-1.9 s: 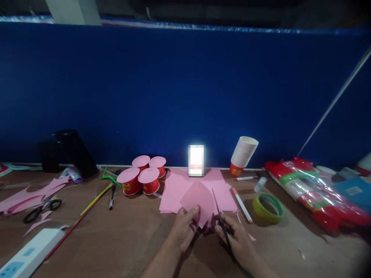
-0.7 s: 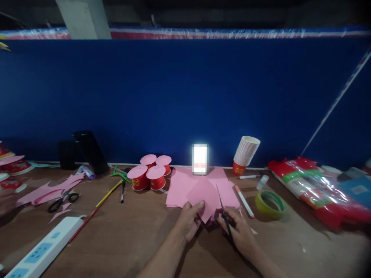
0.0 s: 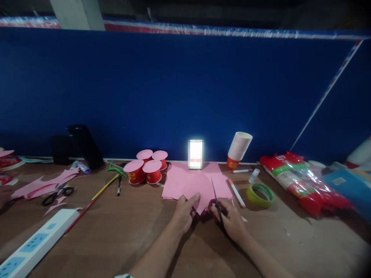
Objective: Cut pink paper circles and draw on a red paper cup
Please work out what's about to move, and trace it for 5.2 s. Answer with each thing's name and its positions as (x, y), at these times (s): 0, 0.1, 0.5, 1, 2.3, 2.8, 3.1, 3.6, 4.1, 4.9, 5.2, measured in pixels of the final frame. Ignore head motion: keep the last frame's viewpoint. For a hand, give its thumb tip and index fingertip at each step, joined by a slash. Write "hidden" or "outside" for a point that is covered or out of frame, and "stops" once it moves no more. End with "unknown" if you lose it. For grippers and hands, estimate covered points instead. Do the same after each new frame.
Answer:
right hand: (212, 207)/(209, 202) (212, 207)/(210, 201) (213, 207)/(210, 199) (212, 209)/(209, 200) (211, 210)/(208, 206) (211, 209)/(208, 203) (212, 209)/(208, 202) (211, 208)/(208, 202) (211, 208)/(208, 202) (212, 207)/(211, 209) (211, 207)/(211, 210)

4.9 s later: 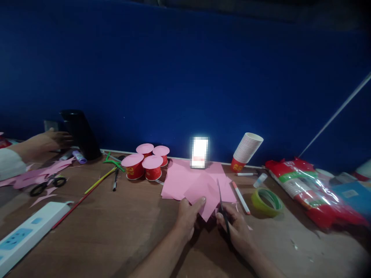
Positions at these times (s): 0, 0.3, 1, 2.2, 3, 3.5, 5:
right hand: (216, 213)/(214, 215) (216, 213)/(215, 215) (216, 213)/(213, 212) (217, 213)/(214, 213) (219, 212)/(215, 209) stops

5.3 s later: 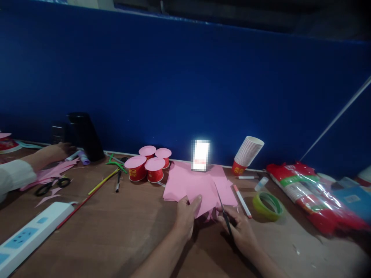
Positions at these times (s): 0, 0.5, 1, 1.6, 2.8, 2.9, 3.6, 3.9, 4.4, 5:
left hand: (202, 195)/(202, 196) (203, 196)/(202, 197) (206, 198)/(205, 197) (205, 198)/(205, 196) (205, 197)/(204, 198) (205, 197)/(205, 199) (205, 198)/(205, 199) (205, 197)/(204, 198) (203, 196)/(202, 199) (193, 189)/(200, 192)

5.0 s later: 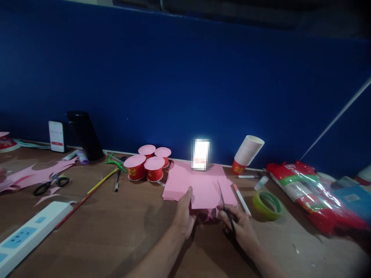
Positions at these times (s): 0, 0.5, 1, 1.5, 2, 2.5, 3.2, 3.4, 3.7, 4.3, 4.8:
left hand: (193, 188)/(200, 191) (204, 196)/(200, 193) (208, 200)/(210, 198) (210, 200)/(210, 205) (210, 202)/(211, 212) (211, 203)/(212, 211) (211, 202)/(210, 211) (211, 202)/(211, 212) (210, 202)/(211, 212) (209, 200)/(208, 207) (211, 203)/(210, 207)
right hand: (220, 211)/(215, 209) (216, 213)/(213, 208) (215, 211)/(213, 206) (213, 216)/(209, 209) (213, 215)/(211, 208) stops

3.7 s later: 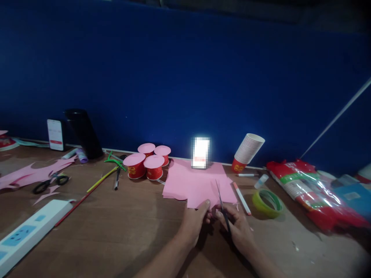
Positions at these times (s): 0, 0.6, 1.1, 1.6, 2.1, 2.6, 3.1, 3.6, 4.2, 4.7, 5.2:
left hand: (210, 200)/(211, 210) (209, 198)/(208, 205) (211, 201)/(210, 206) (210, 201)/(209, 207) (206, 195)/(205, 208) (208, 197)/(209, 212) (208, 197)/(208, 211) (208, 197)/(208, 210) (206, 196)/(204, 207) (206, 196)/(202, 203) (205, 195)/(200, 201)

